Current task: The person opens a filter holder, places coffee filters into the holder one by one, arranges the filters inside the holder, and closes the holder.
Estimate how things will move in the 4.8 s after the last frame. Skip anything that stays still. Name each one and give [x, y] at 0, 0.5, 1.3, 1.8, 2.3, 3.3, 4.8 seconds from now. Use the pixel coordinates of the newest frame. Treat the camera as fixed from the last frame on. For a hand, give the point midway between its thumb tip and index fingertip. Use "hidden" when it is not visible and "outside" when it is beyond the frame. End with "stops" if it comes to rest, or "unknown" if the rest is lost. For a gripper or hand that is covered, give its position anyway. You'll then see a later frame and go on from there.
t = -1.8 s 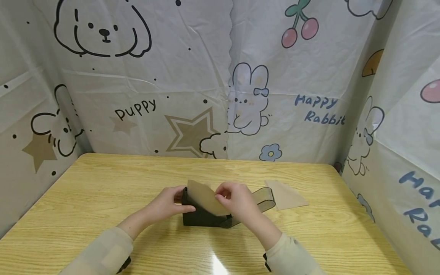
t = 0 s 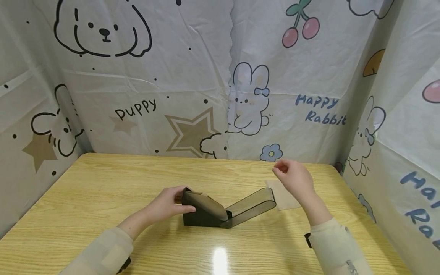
brown paper coffee filter: [285, 198] [280, 194] [283, 196] [286, 196] [286, 185] [279, 168] [238, 168]
right hand: [268, 168] [279, 187] [285, 197] [290, 191] [289, 181] [287, 166] [251, 168]

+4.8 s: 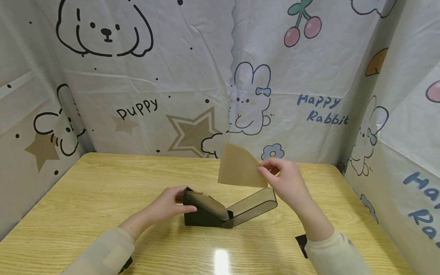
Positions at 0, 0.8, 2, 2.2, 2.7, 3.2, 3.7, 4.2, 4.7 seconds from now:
brown paper coffee filter: [240, 168] [218, 180] [208, 192] [207, 194] [206, 196] [205, 199] stops
right hand: [253, 168] [230, 179] [220, 188] [219, 191] [218, 196] [217, 200] [216, 202] [216, 205] [215, 207]

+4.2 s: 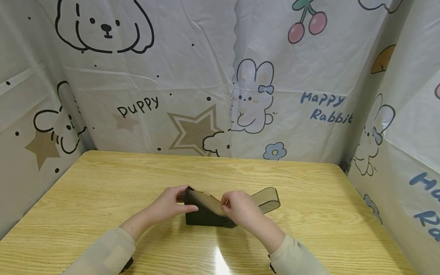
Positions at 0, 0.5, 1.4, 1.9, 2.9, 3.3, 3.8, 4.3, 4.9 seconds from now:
right hand: [217, 205] [217, 206] [255, 197] [251, 193] [228, 195] [222, 201] [217, 204] [214, 207] [211, 208]

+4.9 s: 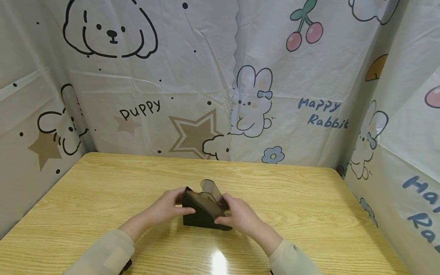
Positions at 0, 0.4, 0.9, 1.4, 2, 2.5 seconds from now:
dark filter holder with translucent hinged lid: [206, 209] [205, 209] [204, 208] [203, 208] [207, 203] [220, 186]
left hand: [193, 202] [193, 202] [195, 201] [194, 204] [200, 198] [211, 181]
right hand: [211, 210] [210, 211] [209, 211] [208, 213] [216, 208] [229, 190]

